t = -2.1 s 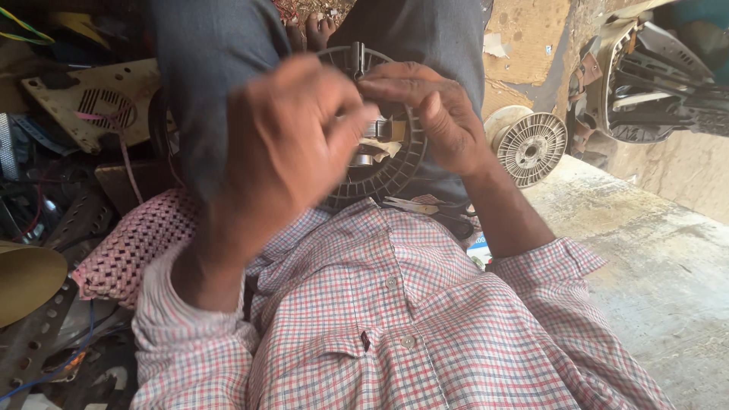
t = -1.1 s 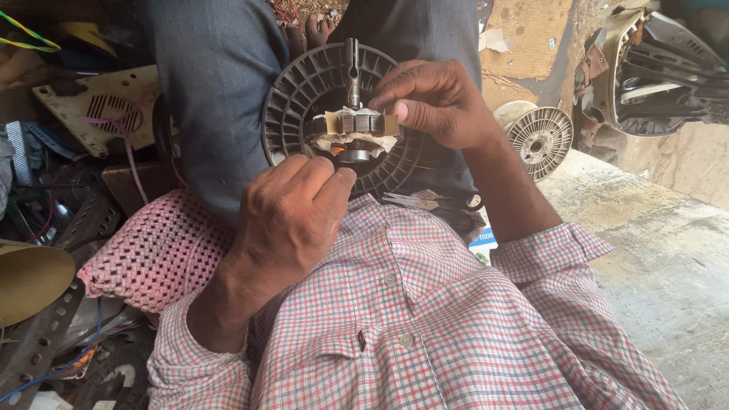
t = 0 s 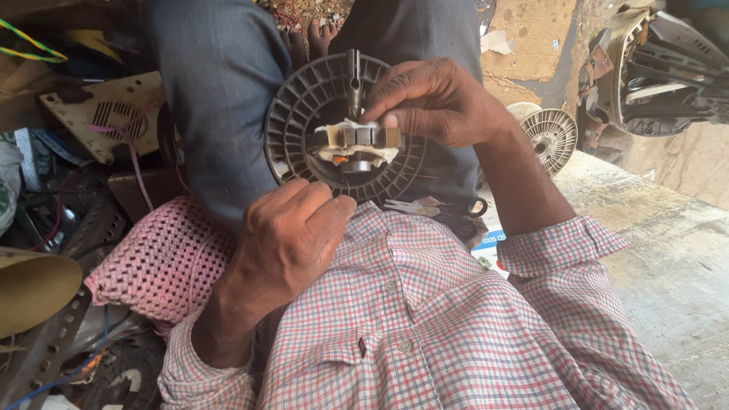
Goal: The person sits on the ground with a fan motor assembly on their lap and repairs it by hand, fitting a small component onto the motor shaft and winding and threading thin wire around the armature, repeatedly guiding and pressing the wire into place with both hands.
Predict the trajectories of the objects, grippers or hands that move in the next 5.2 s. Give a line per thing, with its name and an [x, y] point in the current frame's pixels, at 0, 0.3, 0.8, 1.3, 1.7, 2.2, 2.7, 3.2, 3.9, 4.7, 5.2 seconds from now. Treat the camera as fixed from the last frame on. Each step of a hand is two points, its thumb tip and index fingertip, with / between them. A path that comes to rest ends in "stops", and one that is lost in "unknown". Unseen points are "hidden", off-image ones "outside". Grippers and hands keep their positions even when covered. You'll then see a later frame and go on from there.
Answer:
fan motor stator with metal shaft: [358, 137] [360, 144] [371, 146] [364, 144] [364, 144] [364, 144] [358, 137] [358, 142] [359, 134] stops
thin copper wire: [345, 179] [333, 165] [307, 136] [394, 102] [359, 104] [349, 192] hidden hidden hidden hidden [372, 202]
left hand: [343, 210]/[348, 201] [348, 207]/[354, 194] [350, 202]/[355, 180] [342, 229]/[359, 208] [316, 228]/[333, 211] [334, 235]/[329, 225] [323, 214]/[315, 206] [336, 76]/[315, 71] [385, 148]/[382, 139] [369, 186]/[365, 187] [384, 259]/[389, 251]
right hand: [385, 126]/[370, 118] [388, 127]/[380, 119] [440, 112]/[423, 98] [405, 83]/[404, 66] [376, 103]/[381, 90] [396, 100]/[398, 88] [354, 165]/[366, 114] [348, 174]/[355, 114] [433, 136]/[388, 94] [427, 137]/[399, 113] [393, 203]/[381, 197]

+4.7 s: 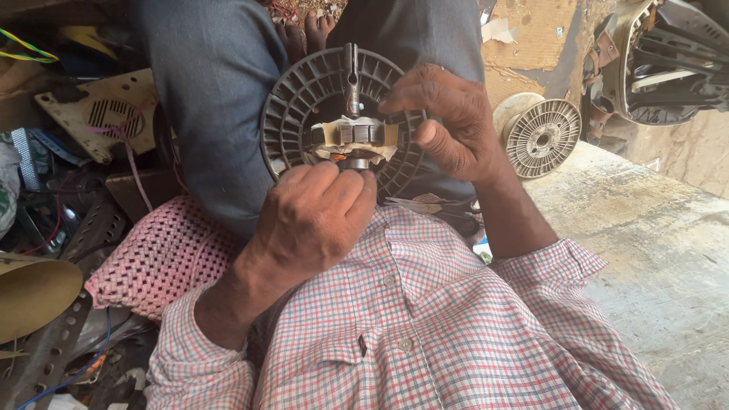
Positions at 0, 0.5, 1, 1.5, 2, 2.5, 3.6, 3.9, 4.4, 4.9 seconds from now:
thin copper wire: hidden [367, 199] [377, 124] [385, 57] [417, 78] [394, 69] [378, 95] [375, 100] [376, 95] [378, 90]
left hand: [364, 183]/[359, 184] [380, 255]/[384, 247] [351, 180]/[346, 172] [338, 166]/[309, 146] [349, 157]/[329, 142] [350, 156]/[334, 143] [341, 158]/[333, 129] [266, 116]/[254, 88] [310, 78]/[314, 50] [321, 123]/[334, 122]
right hand: [420, 134]/[391, 109] [388, 200]/[376, 193] [408, 199]/[401, 192] [425, 10]/[423, 7] outside [376, 140]/[391, 124] [372, 102]/[356, 92] [399, 87]/[395, 79] [398, 98]/[377, 71] [414, 69]/[418, 57]

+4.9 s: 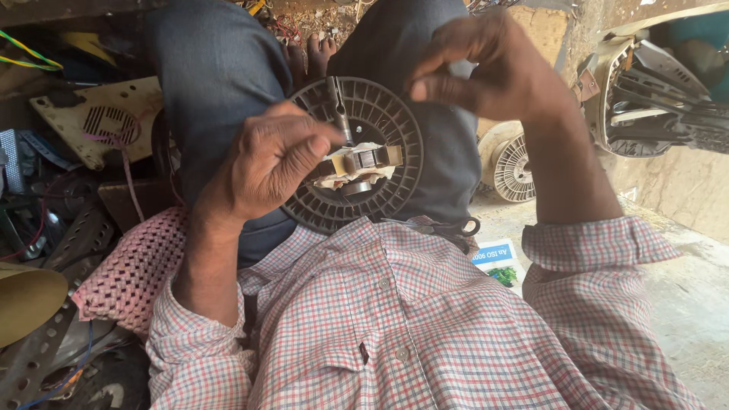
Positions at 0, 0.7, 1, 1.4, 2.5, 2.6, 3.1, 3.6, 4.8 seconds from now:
fan motor stator with metal shaft: [357, 159] [350, 171] [356, 158] [349, 164] [379, 150] [379, 150] [367, 160] [365, 151] [360, 150]
thin copper wire: [382, 114] [357, 119] [348, 120] [355, 113] [374, 95] [371, 104] [350, 157] [362, 100] hidden
left hand: [328, 143]/[338, 143] [352, 119]/[359, 108] [352, 198]/[346, 197] [374, 106]/[365, 95] [355, 161]/[345, 147] [390, 120]/[365, 111] [364, 184]/[358, 179] [360, 190]/[351, 189] [367, 71]/[347, 69]
right hand: [418, 96]/[421, 85] [407, 232]/[382, 223] [375, 99]/[367, 95] [400, 209]/[395, 204] [395, 60]/[394, 53] [413, 50]/[421, 40] [370, 158]/[370, 147] [394, 73]/[402, 56] [472, 55]/[482, 13]

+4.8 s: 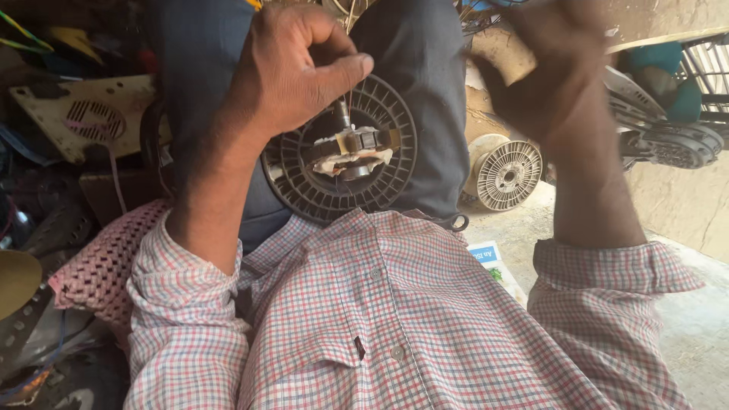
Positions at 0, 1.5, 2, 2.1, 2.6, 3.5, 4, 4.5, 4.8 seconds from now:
thin copper wire: hidden hidden hidden hidden hidden [343, 112] [342, 127] hidden hidden
left hand: [360, 68]/[341, 66] [356, 108]/[343, 96] [344, 146]/[332, 140] [375, 102]/[356, 93] [352, 190]/[349, 183] [349, 185]/[342, 178] [348, 182]/[341, 175] [379, 108]/[366, 92] [372, 190]/[367, 181]
right hand: [457, 51]/[466, 10] [407, 147]/[401, 140] [377, 70]/[373, 62] [428, 44]/[442, 39] [402, 165]/[403, 153] [340, 89]/[329, 63] [351, 93]/[352, 79] [398, 182]/[391, 179] [410, 178]/[382, 155]

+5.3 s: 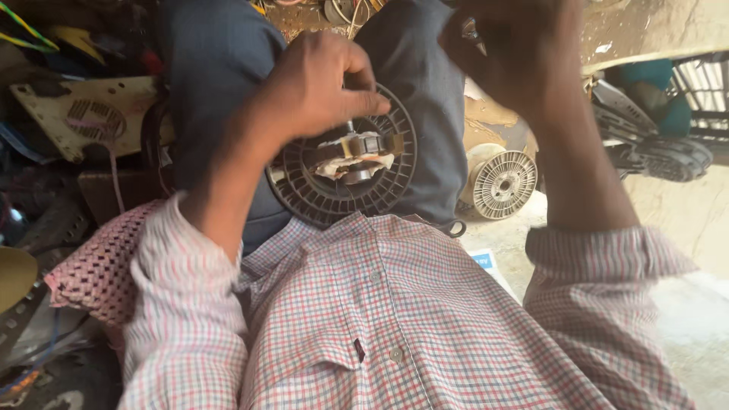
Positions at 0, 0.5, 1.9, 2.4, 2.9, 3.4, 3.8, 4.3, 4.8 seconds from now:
fan motor stator with metal shaft: [355, 148] [355, 150] [354, 153] [354, 151] [381, 135] [372, 153] [357, 147] [362, 140] [363, 138]
thin copper wire: hidden hidden [387, 156] [384, 149] [382, 141] [380, 133] [371, 125] [361, 117] [351, 108]
left hand: [379, 108]/[359, 93] [353, 185]/[354, 182] [350, 104]/[340, 98] [361, 192]/[357, 191] [384, 166]/[398, 134] [373, 136]/[372, 124] [340, 149]/[334, 138] [341, 143]/[345, 133] [346, 163]/[343, 136]
right hand: [456, 61]/[467, 54] [370, 108]/[358, 96] [412, 159]/[408, 154] [363, 139]/[365, 129] [410, 133]/[412, 104] [378, 147]/[384, 136] [375, 152]/[380, 133] [376, 149]/[384, 139] [361, 109]/[335, 103]

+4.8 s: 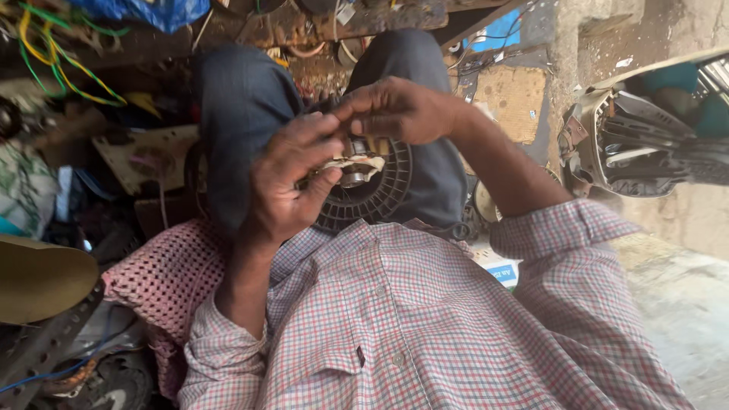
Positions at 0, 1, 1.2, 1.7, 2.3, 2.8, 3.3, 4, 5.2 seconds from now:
fan motor stator with metal shaft: [353, 150] [341, 154] [346, 164] [362, 164] [355, 161] [367, 163] [361, 165] [361, 164] [346, 157]
thin copper wire: [346, 130] [378, 224] hidden hidden hidden hidden hidden hidden hidden
left hand: [340, 173]/[335, 150] [369, 191]/[374, 179] [346, 196]/[341, 197] [384, 129]/[380, 118] [388, 117]/[378, 104] [353, 156]/[340, 154] [353, 200]/[357, 193] [351, 200]/[350, 193] [354, 184]/[356, 175]
right hand: [354, 129]/[333, 127] [415, 252]/[417, 245] [375, 162]/[365, 148] [399, 211]/[398, 206] [415, 163]/[418, 157] [381, 99]/[387, 87] [387, 157]/[381, 148] [384, 136]/[386, 128] [378, 175]/[369, 169]

